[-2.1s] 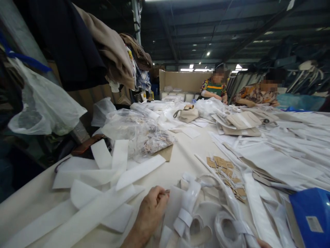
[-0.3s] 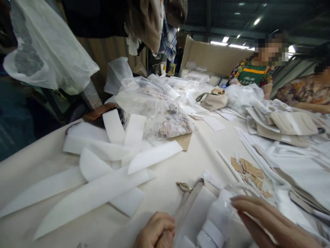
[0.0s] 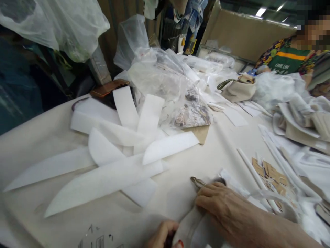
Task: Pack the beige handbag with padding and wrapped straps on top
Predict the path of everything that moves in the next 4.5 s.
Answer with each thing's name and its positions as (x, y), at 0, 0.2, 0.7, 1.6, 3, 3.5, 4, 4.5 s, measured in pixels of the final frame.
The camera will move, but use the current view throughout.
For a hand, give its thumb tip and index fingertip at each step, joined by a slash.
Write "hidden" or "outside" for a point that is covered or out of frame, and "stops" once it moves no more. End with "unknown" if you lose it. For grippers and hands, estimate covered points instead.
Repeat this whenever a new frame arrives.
beige handbag with wrapped straps: (219, 231) (209, 230) (216, 229) hidden hidden hidden hidden hidden
right hand: (211, 213)/(203, 221) (218, 216)/(203, 217) (225, 221)/(209, 209) outside unknown

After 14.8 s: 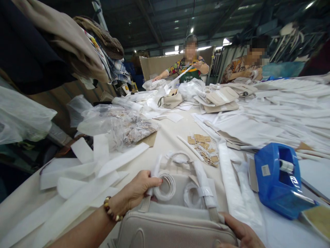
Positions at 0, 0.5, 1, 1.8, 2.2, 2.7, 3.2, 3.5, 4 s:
beige handbag with wrapped straps: (176, 229) (175, 229) (175, 229) (180, 233) (182, 234) (174, 228) (172, 232) (176, 233) (179, 229)
left hand: (165, 182)/(162, 181) (165, 181)/(161, 180) (164, 184)/(156, 179) (184, 183)/(188, 184) (167, 203)/(167, 188) (155, 194)/(157, 190) (157, 192)/(159, 202) (158, 192)/(161, 200) (161, 191)/(168, 190)

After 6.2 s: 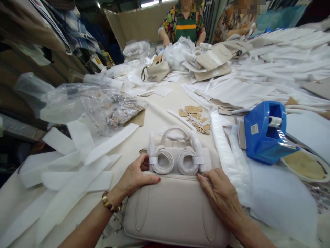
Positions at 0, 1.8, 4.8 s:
beige handbag with wrapped straps: (173, 201) (179, 154) (175, 154)
left hand: (160, 177)/(154, 159) (176, 140)/(177, 146) (179, 138)/(181, 143)
right hand: (199, 176)/(202, 180) (240, 179)/(236, 169) (223, 144)/(215, 141)

